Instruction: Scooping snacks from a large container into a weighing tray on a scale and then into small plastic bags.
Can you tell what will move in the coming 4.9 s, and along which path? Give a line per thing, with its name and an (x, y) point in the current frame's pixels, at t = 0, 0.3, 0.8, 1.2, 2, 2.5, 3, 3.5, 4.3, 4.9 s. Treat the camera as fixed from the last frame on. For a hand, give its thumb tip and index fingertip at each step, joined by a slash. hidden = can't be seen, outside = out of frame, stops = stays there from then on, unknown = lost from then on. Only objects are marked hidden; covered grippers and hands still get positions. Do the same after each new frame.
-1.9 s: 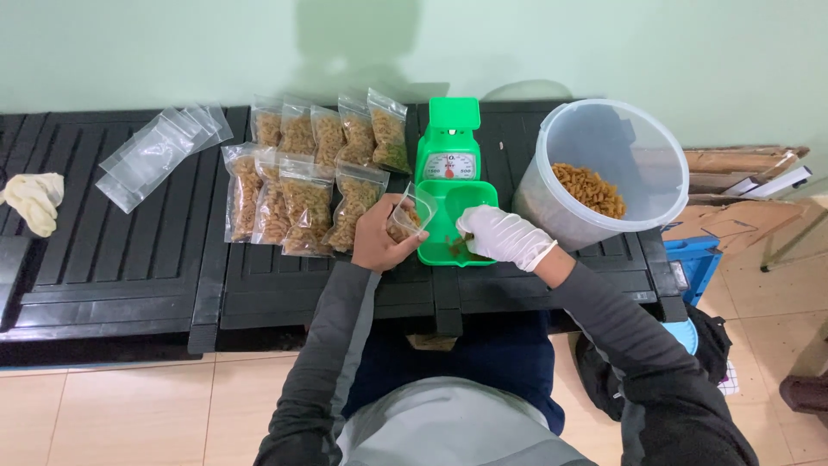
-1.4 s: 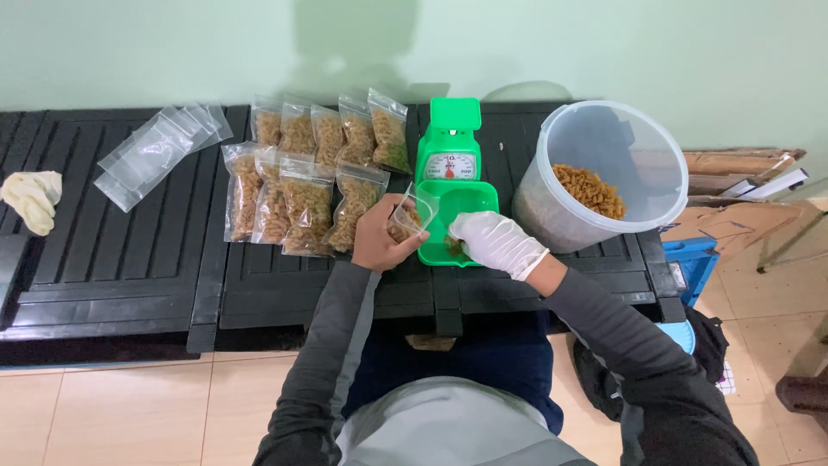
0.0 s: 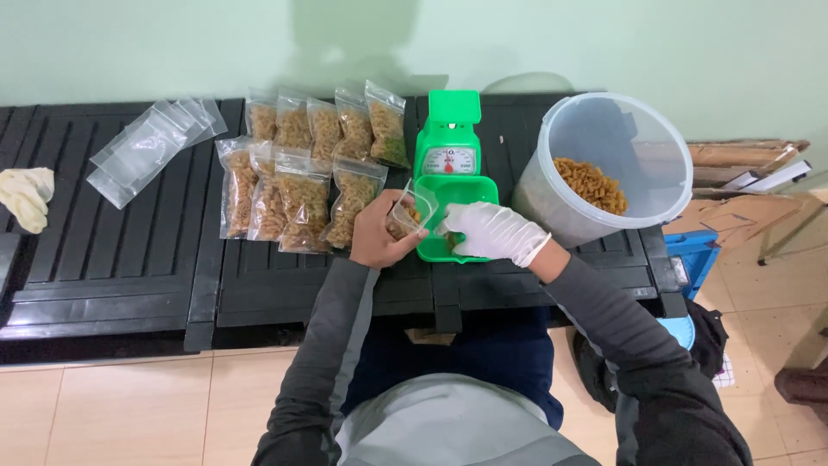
right hand: (449, 251)/(448, 229) (453, 244)/(450, 234) (454, 242)/(451, 232) (453, 240)/(453, 236) (448, 198)/(443, 195) (450, 248)/(450, 243) (426, 204)/(418, 203) (472, 234)/(472, 222) (421, 210)/(418, 205) (477, 253)/(470, 244)

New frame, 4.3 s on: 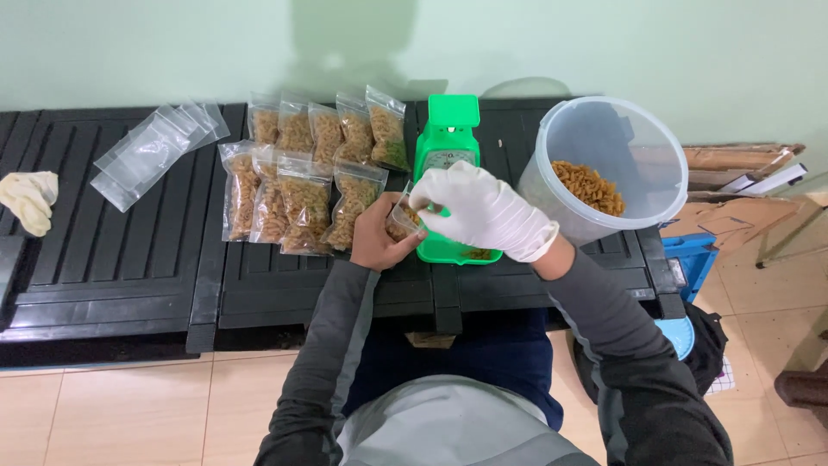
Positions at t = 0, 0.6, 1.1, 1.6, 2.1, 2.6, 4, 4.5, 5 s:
right hand: (422, 210)/(420, 205) (477, 253)/(471, 245) (464, 217)/(461, 214) (429, 199)/(429, 193) (477, 241)/(472, 231) (473, 234)/(473, 231) (470, 243)/(470, 231) (473, 240)/(472, 234) (428, 201)/(424, 194)

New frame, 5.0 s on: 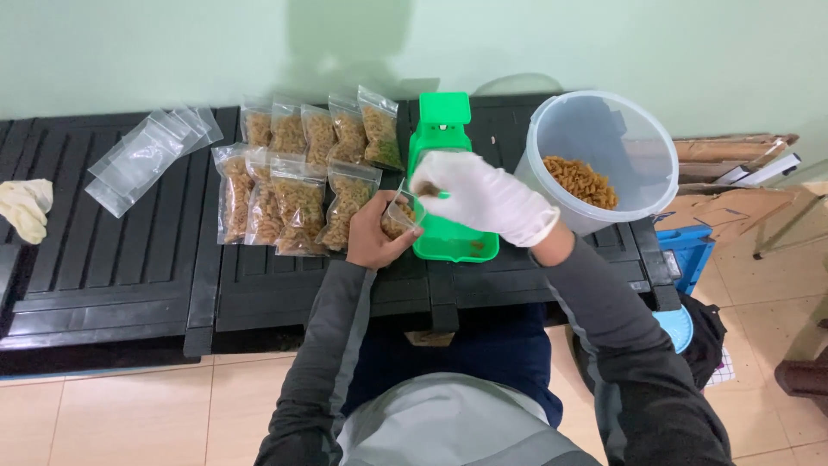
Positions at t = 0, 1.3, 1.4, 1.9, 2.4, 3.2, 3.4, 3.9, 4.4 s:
left hand: (420, 230)/(405, 204) (422, 228)/(405, 203) (422, 228)/(405, 203) (421, 232)/(404, 203) (421, 233)/(404, 205) (421, 232)/(404, 205) (419, 233)/(405, 204) (408, 235)/(397, 205) (428, 241)/(386, 200)
right hand: (419, 197)/(415, 190) (467, 238)/(467, 236) (469, 238)/(468, 235) (410, 205)/(411, 198) (473, 243)/(471, 243) (461, 220)/(461, 215) (430, 201)/(424, 195) (439, 200)/(433, 190) (395, 262)/(408, 205)

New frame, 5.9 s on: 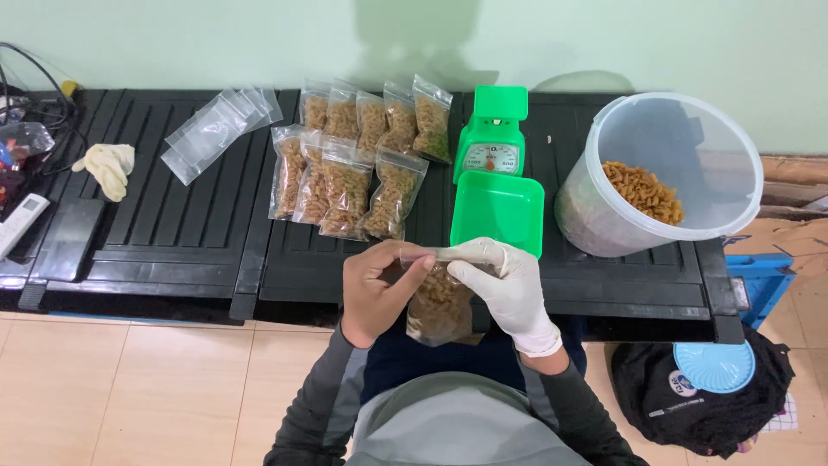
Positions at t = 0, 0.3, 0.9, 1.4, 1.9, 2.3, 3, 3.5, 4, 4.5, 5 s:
clear zip bag of snacks: (439, 296) (453, 300) (447, 294) (446, 297) (441, 300) (436, 297) (427, 278) (431, 277) (429, 264) (427, 276) (432, 244)
left hand: (432, 258)/(430, 251) (440, 266)/(440, 266) (436, 261)/(434, 265) (434, 269)/(433, 273) (425, 266)/(417, 273) (420, 259)/(421, 269) (436, 256)/(425, 261) (437, 249)/(431, 250) (411, 237)/(425, 246) (434, 242)/(438, 249) (445, 257)/(436, 228)
right hand: (449, 265)/(447, 252) (451, 265)/(450, 259) (445, 267)/(443, 266) (447, 274)/(445, 273) (444, 272)/(441, 273) (445, 267)/(442, 270) (444, 265)/(440, 261) (446, 257)/(443, 254) (449, 253)/(448, 249) (446, 256)/(445, 252) (455, 235)/(458, 229)

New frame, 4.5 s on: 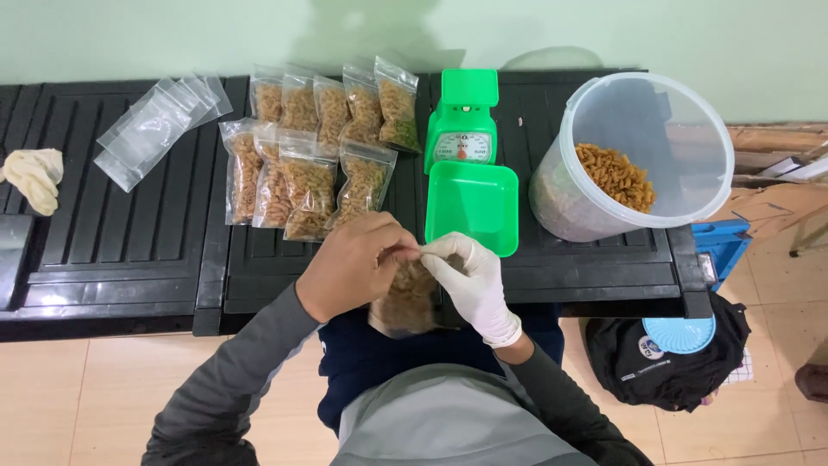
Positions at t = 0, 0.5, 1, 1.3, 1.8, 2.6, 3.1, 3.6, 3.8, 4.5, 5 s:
clear zip bag of snacks: (405, 294) (410, 258) (415, 265) (408, 242) (385, 200) (406, 192) (400, 200) stops
green weighing tray: (472, 207) (472, 207) (472, 207) (472, 207) (472, 207) (472, 207) (476, 217) (524, 200) (513, 147) (484, 141) (481, 144)
green kitchen scale: (463, 123) (463, 123) (463, 123) (463, 123) (463, 123) (463, 123) (463, 123) (454, 130) (449, 215) (466, 214) (469, 217)
left hand: (410, 244)/(414, 251) (422, 261)/(411, 228) (399, 227)/(402, 228) (423, 241)/(377, 182) (401, 194)/(362, 115) (412, 195)/(375, 141) (457, 169)/(435, 77) (471, 179)/(457, 116) (468, 212)/(460, 135) (468, 203)/(460, 141) (464, 191)/(458, 146)
right hand: (424, 257)/(422, 253) (432, 235)/(435, 229) (415, 225)/(416, 220) (426, 203)/(423, 199) (454, 213)/(465, 175) (505, 229)/(524, 213) (511, 230)/(510, 221) (588, 224)/(609, 144) (566, 177)/(580, 103) (541, 164)/(538, 108) (538, 170)/(542, 104)

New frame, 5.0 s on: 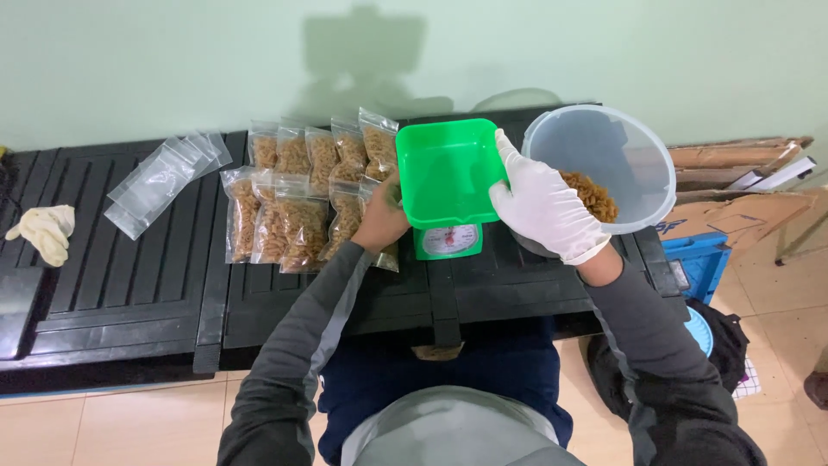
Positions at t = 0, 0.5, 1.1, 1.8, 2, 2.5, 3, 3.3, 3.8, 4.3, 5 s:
green weighing tray: (452, 172) (456, 172) (471, 175) stops
left hand: (440, 214)/(433, 176) (447, 232)/(435, 175) (453, 239)/(444, 170) (390, 274)/(387, 212) (386, 275)/(382, 219) (387, 267)/(372, 215) (431, 323)/(419, 317) (470, 364)/(461, 365) (401, 381)/(402, 368) (362, 373)/(376, 354) (362, 371)/(376, 355)
right hand: (500, 189)/(498, 135) (477, 188)/(500, 141) (583, 91)/(586, 80) (573, 131)/(584, 161) (573, 129)/(581, 160) (574, 151)/(574, 157) (534, 195)/(530, 177) (536, 227)/(532, 188) (539, 218)/(536, 192) (548, 208)/(547, 196) (563, 171)/(546, 162)

